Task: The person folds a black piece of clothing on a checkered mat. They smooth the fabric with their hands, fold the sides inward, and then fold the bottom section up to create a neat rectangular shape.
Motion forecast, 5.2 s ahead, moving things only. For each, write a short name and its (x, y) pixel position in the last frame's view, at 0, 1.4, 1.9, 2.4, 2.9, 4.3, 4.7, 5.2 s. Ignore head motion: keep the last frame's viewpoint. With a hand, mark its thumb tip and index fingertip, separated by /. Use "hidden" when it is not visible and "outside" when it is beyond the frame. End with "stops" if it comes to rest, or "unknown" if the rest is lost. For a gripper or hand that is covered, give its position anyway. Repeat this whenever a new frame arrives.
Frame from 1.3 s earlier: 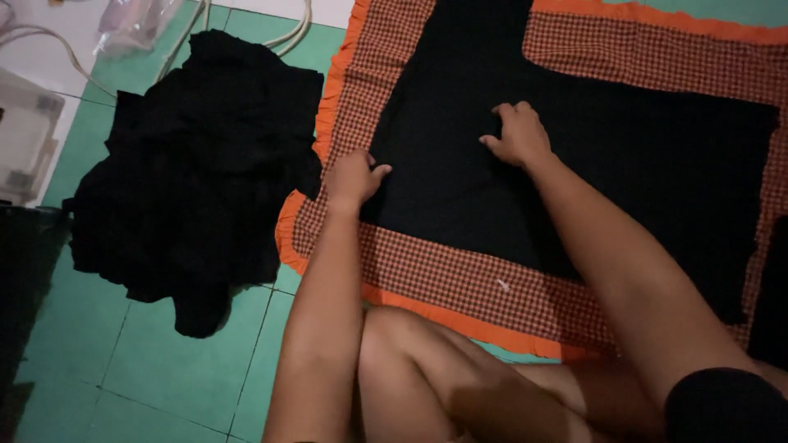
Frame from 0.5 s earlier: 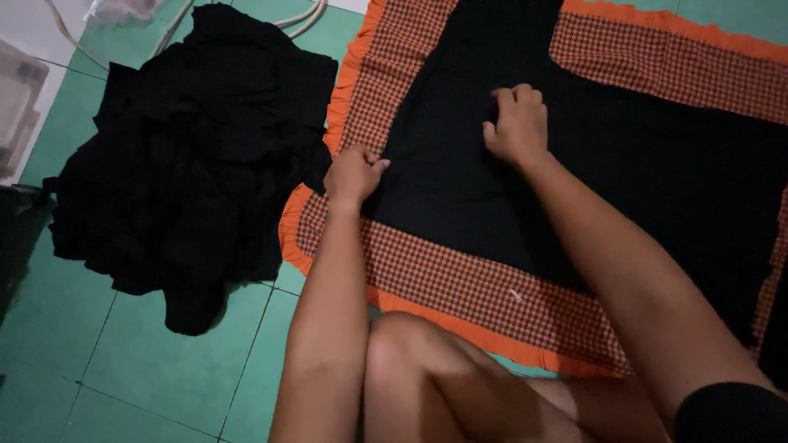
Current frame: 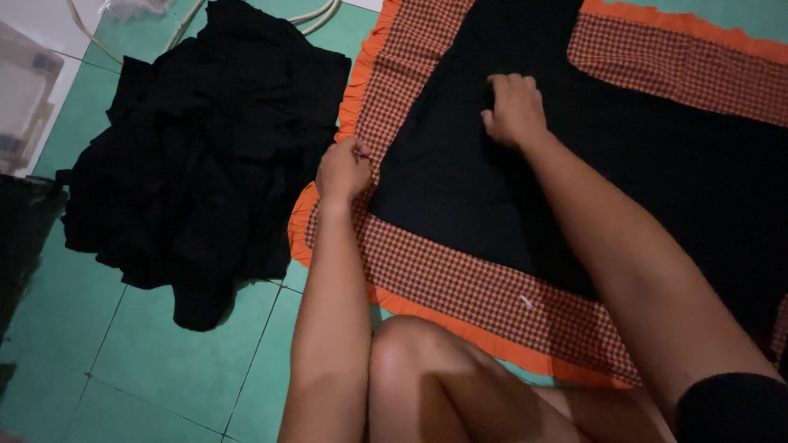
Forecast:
black T-shirt: (579, 170) (575, 171) (573, 174) (571, 174) (569, 176) (561, 171) (560, 165) (561, 164)
left hand: (358, 159)/(366, 157) (400, 183)/(390, 166) (395, 179)/(390, 173) (386, 191)/(383, 185) (375, 202)/(373, 197) (372, 182)/(373, 187) (378, 187)/(359, 194) (364, 190)/(351, 188)
right hand: (483, 115)/(491, 77) (516, 121)/(475, 84) (539, 114)/(484, 73) (545, 118)/(493, 75) (551, 115)/(498, 73) (437, 143)/(400, 110) (406, 113)/(397, 109) (407, 99)/(398, 97)

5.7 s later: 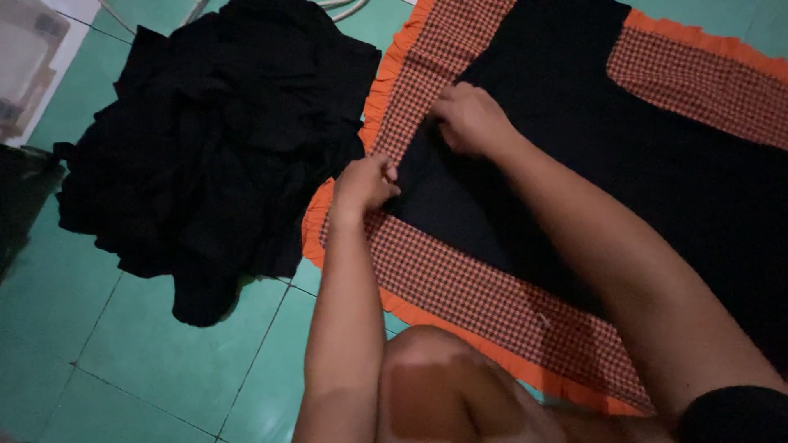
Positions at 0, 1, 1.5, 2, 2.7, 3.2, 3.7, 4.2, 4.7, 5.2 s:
left hand: (392, 191)/(388, 182) (393, 208)/(393, 200) (396, 210)/(397, 195) (401, 203)/(396, 188) (397, 200)/(392, 198) (399, 193)/(396, 196) (400, 195)/(393, 201) (430, 173)/(427, 143) (428, 177)/(430, 143) (428, 169)/(435, 138)
right hand: (444, 122)/(433, 115) (447, 159)/(451, 150) (451, 154)/(454, 147) (457, 146)/(459, 132) (550, 145)/(569, 122) (563, 131)/(572, 125) (575, 111)/(580, 97) (517, 89)/(529, 52) (535, 65)/(535, 53) (560, 80)/(562, 58)

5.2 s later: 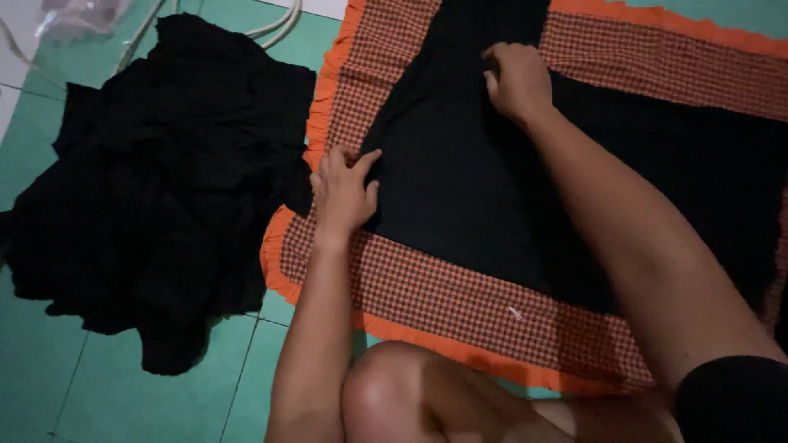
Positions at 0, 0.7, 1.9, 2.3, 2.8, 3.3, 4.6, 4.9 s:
black T-shirt: (554, 175) (565, 186) (560, 184) (568, 183) (569, 181) (568, 181) (579, 183) (583, 182)
left hand: (375, 182)/(376, 151) (446, 207)/(441, 171) (464, 231)/(467, 184) (538, 253)/(540, 202) (544, 218)/(544, 207) (566, 223)/(562, 211) (585, 211)/(566, 204) (595, 220)/(580, 212)
right hand: (489, 76)/(488, 54) (540, 213)/(542, 199) (599, 220)/(600, 214) (618, 241)/(615, 223) (617, 238)/(621, 229) (695, 256)/(702, 238) (785, 279)/(762, 270) (780, 280)/(758, 270)

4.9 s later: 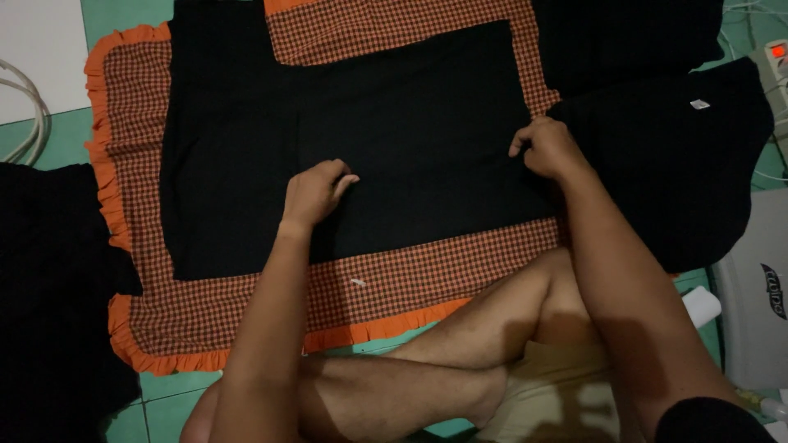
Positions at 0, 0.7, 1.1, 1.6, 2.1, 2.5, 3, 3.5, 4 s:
black T-shirt: (340, 150) (338, 152) (337, 154) (350, 157) (341, 159) (337, 155) (342, 154) (355, 137) (356, 138)
left hand: (356, 178)/(348, 176) (374, 177)/(367, 174) (433, 224)/(425, 180) (440, 226)/(431, 180) (438, 227)/(429, 181) (436, 225)/(427, 179) (485, 125)/(497, 101) (498, 58)/(503, 42) (478, 23)/(483, 20)
right hand: (530, 152)/(516, 151) (524, 159)/(517, 147) (523, 215)/(532, 196) (514, 206)/(516, 159) (512, 196)/(521, 149) (522, 165)/(521, 152) (515, 169)/(521, 141) (504, 153)/(507, 132) (492, 167)/(498, 135)

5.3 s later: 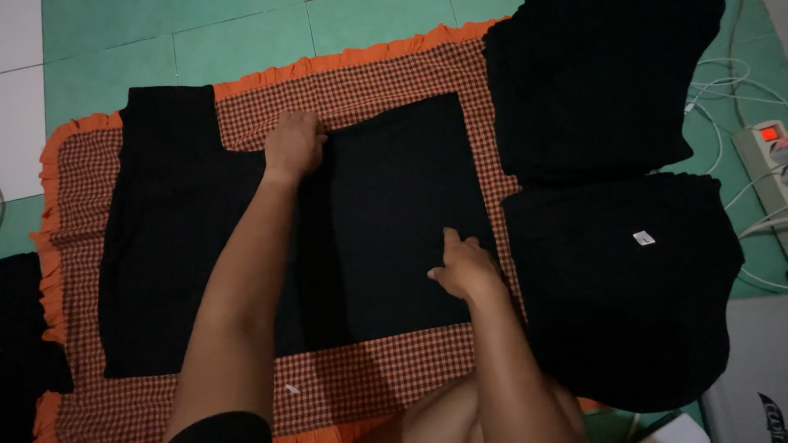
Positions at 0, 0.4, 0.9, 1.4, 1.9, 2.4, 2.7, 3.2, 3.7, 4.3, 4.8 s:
black T-shirt: (289, 240) (292, 241) (292, 241) (293, 241) (282, 245) (279, 242) (275, 239) (274, 236) (272, 235) (272, 235) (269, 245)
left hand: (326, 140)/(316, 130) (320, 126)/(310, 118) (436, 164)/(431, 121) (443, 157)/(444, 114) (216, 334)/(216, 315) (263, 288)/(255, 266) (258, 280)/(255, 275) (247, 279)/(244, 279) (243, 276)/(241, 277) (338, 335)/(332, 289) (335, 340)/(332, 292)
right hand: (438, 273)/(450, 232) (437, 273)/(450, 232) (437, 275)/(452, 231) (437, 269)/(450, 232) (462, 238)/(466, 219) (475, 240)/(480, 217) (481, 226)/(483, 224) (490, 229)/(478, 235) (486, 227)/(469, 231) (481, 306)/(490, 298) (458, 278)/(458, 231)

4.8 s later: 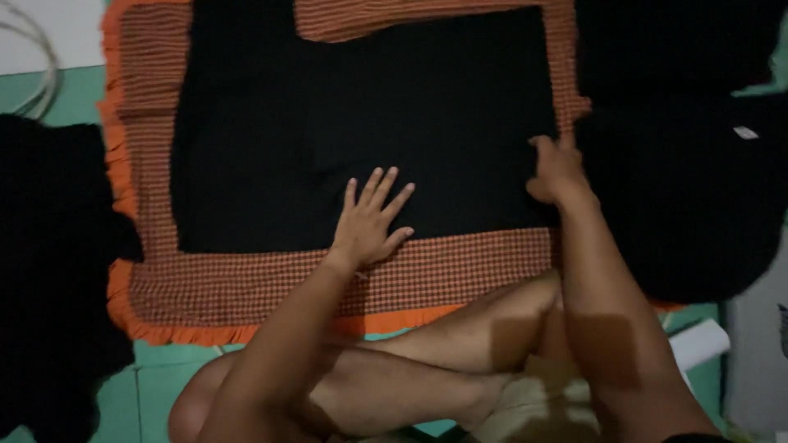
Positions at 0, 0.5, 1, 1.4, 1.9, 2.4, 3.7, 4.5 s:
left hand: (414, 229)/(414, 186) (310, 182)/(311, 170) (303, 172)/(297, 168) (214, 172)/(197, 161) (199, 175)/(187, 185) (191, 174)/(184, 189) (193, 184)/(179, 195) (182, 210)/(173, 223)
right hand: (531, 184)/(534, 142) (497, 182)/(510, 148) (499, 182)/(511, 149) (496, 183)/(509, 145) (490, 186)/(504, 152) (487, 184)/(506, 151) (333, 186)/(321, 161) (320, 216)/(315, 184)

